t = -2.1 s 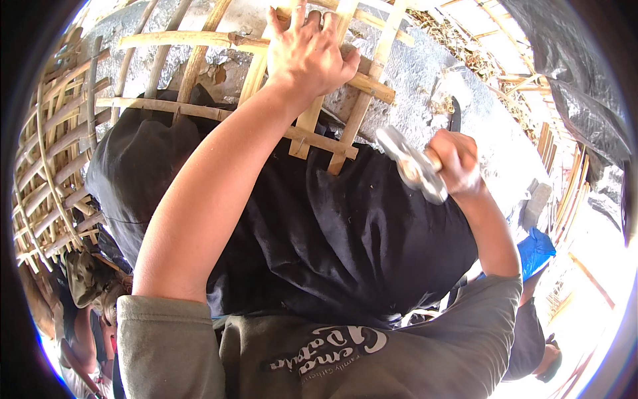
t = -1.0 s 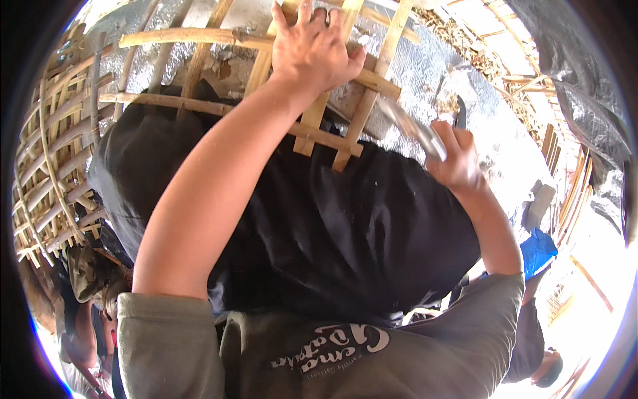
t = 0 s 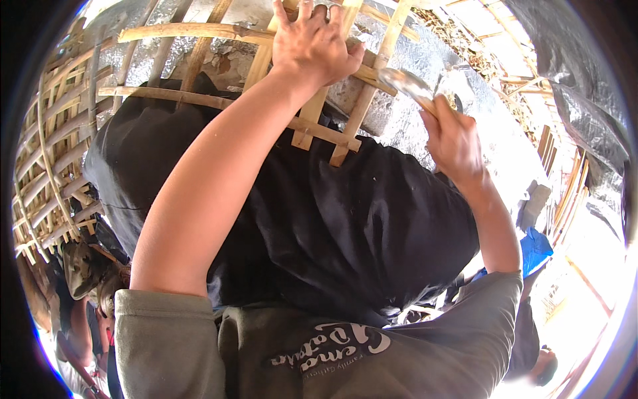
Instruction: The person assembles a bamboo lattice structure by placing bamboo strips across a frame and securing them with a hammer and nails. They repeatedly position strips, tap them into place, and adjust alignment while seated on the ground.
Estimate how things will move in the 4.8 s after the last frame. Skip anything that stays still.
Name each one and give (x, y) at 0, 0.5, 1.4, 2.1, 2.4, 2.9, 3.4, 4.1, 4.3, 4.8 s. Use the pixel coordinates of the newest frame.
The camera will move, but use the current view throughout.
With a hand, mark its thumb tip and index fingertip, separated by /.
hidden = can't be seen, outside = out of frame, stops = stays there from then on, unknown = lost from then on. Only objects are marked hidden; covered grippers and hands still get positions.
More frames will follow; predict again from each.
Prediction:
hammer with wooden handle: (419, 97) (422, 118) (433, 121) (422, 97) (438, 102) (429, 95) (444, 89) (430, 58) (420, 65) (417, 63)
bamboo lattice frame: (263, 54) (267, 51) (270, 61) (264, 55) (265, 55) (263, 54) (268, 52) (278, 23) (277, 25) (270, 20)
left hand: (368, 39)/outside (366, 37)/outside (365, 46)/(342, 7) (362, 36)/outside (361, 37)/(337, 0) (361, 37)/(338, 1) (364, 38)/(342, 0) (355, 34)/(331, 10) (355, 34)/(333, 13) (298, 6)/outside
right hand: (421, 120)/(429, 117) (421, 120)/(428, 112) (424, 126)/(430, 120) (421, 108)/(434, 101) (424, 114)/(430, 106) (422, 113)/(431, 107) (429, 107)/(434, 105) (386, 74)/(425, 76) (379, 78)/(419, 88) (378, 79)/(417, 85)

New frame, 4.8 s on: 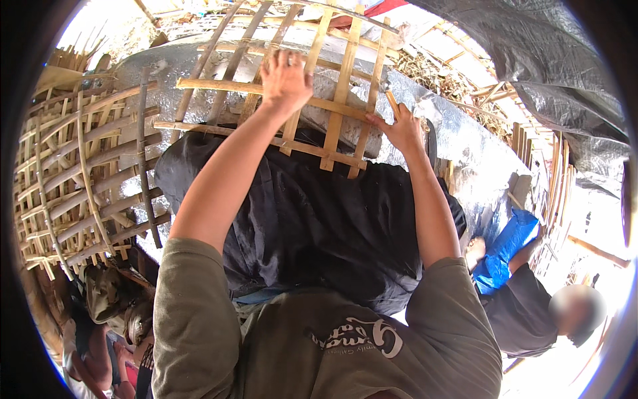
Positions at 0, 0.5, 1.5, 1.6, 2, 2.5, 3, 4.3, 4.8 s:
bamboo lattice frame: (289, 82) (292, 80) (286, 75) (286, 73) (291, 64) (288, 60) (284, 64) (281, 72) (285, 63)
left hand: (308, 71)/(295, 53) (220, 39)/(194, 37) (189, 76)/(191, 85) (188, 73)/(191, 82) (182, 58)/(184, 68) (174, 50)/(177, 63) (177, 62)/(183, 72) (181, 72)/(183, 83) (175, 63)/(178, 74)
right hand: (367, 118)/(395, 117) (368, 119)/(396, 118) (367, 118)/(395, 117) (368, 118)/(395, 116) (376, 112)/(399, 115) (392, 103)/(396, 110) (397, 106)/(401, 111) (392, 109)/(392, 111) (380, 119)/(392, 123)

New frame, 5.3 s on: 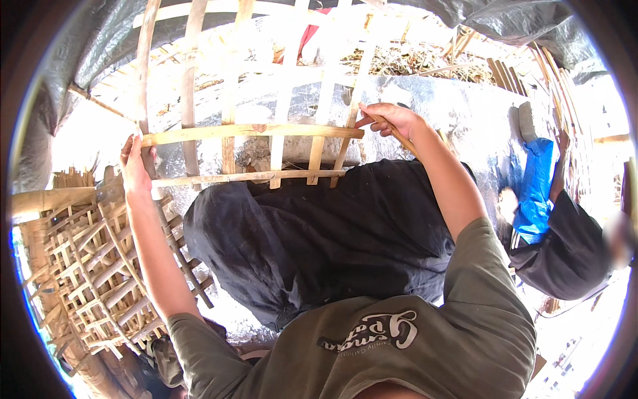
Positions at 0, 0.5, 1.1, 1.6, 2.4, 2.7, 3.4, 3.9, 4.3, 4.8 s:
hammer with wooden handle: (391, 130) (429, 116) (441, 99) (424, 85) (462, 88) (340, 84) (306, 162) stops
bamboo lattice frame: (257, 90) (272, 51) (322, 87) (327, 88) (329, 106) stops
left hand: (138, 134)/(141, 134) (144, 103)/(149, 103) (218, 126)/(225, 134) (239, 127)/(245, 137) (246, 133)/(251, 143) (244, 133)/(250, 142) (227, 136)/(248, 138) (243, 138)/(251, 141) stops
right hand: (360, 108)/(360, 116) (393, 73)/(395, 82) (406, 75)/(415, 87) (401, 69)/(409, 81) (466, 98)/(457, 84) (355, 104)/(346, 89) (315, 163)/(296, 139) stops

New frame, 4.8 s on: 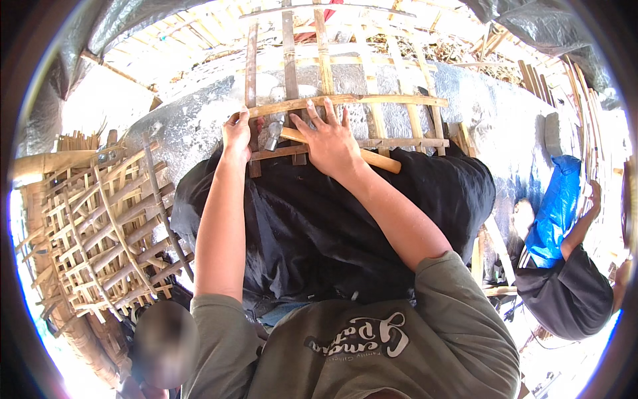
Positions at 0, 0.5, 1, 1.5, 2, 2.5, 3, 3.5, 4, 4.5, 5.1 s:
hammer with wooden handle: (303, 138) (303, 138) (303, 138) (300, 138) (301, 137) (503, 82) hidden hidden hidden hidden hidden
clear plastic bag of nails: hidden hidden hidden hidden hidden (505, 139) (505, 139) (505, 139) (498, 141) (514, 140) (531, 146)
right hand: (314, 138)/(297, 114) (315, 138)/(298, 114) (314, 138)/(298, 114) (310, 137)/(295, 112) (308, 134)/(290, 109) (496, 101)/(501, 93) (477, 188)/(479, 178) (492, 146)/(502, 147) (503, 133)/(509, 136) (516, 129)/(518, 128) (543, 150)/(547, 148)

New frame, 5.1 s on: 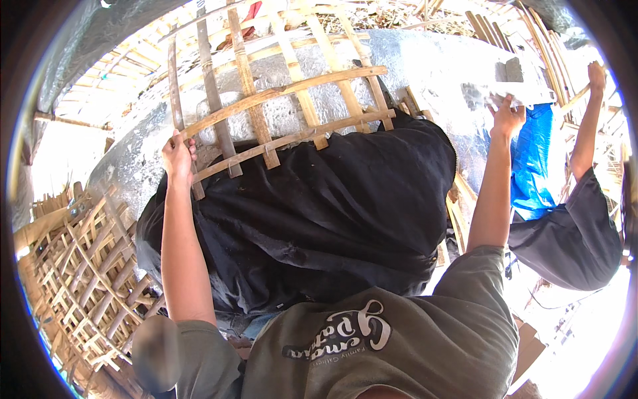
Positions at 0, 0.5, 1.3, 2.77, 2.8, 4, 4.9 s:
clear plastic bag of nails: (488, 96) (473, 133) (478, 144) (463, 151) (461, 150) (454, 138) (449, 136)
right hand: (508, 98)/(513, 95) (485, 130)/(498, 125) (495, 130)/(505, 134) (498, 146)/(500, 137) (495, 145)/(498, 138) (475, 128)/(481, 127) (473, 144)/(471, 132)

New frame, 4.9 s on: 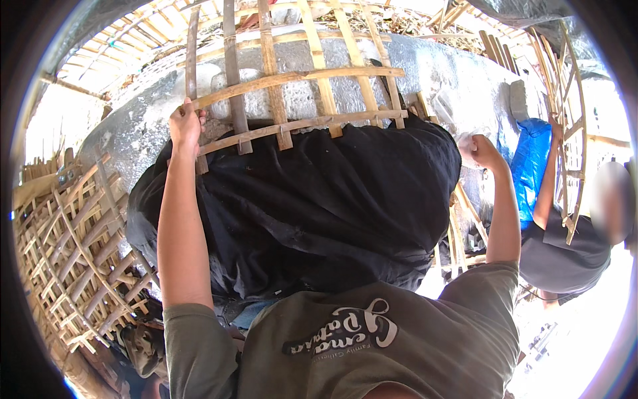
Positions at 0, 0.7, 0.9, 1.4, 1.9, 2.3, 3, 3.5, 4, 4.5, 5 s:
clear plastic bag of nails: (463, 138) (462, 140) (463, 140) (457, 140) (464, 141) (471, 142) (459, 133) (468, 138) (473, 139) (488, 149) (488, 141)
right hand: (471, 153)/(470, 141) (470, 151)/(466, 143) (468, 148)/(466, 142) (467, 160)/(461, 152) (456, 146)/(454, 145) (457, 153)/(461, 147) (455, 142)/(453, 140) (459, 142)/(459, 141) (476, 144)/(474, 140) (481, 148)/(479, 143) (482, 142)/(480, 141)

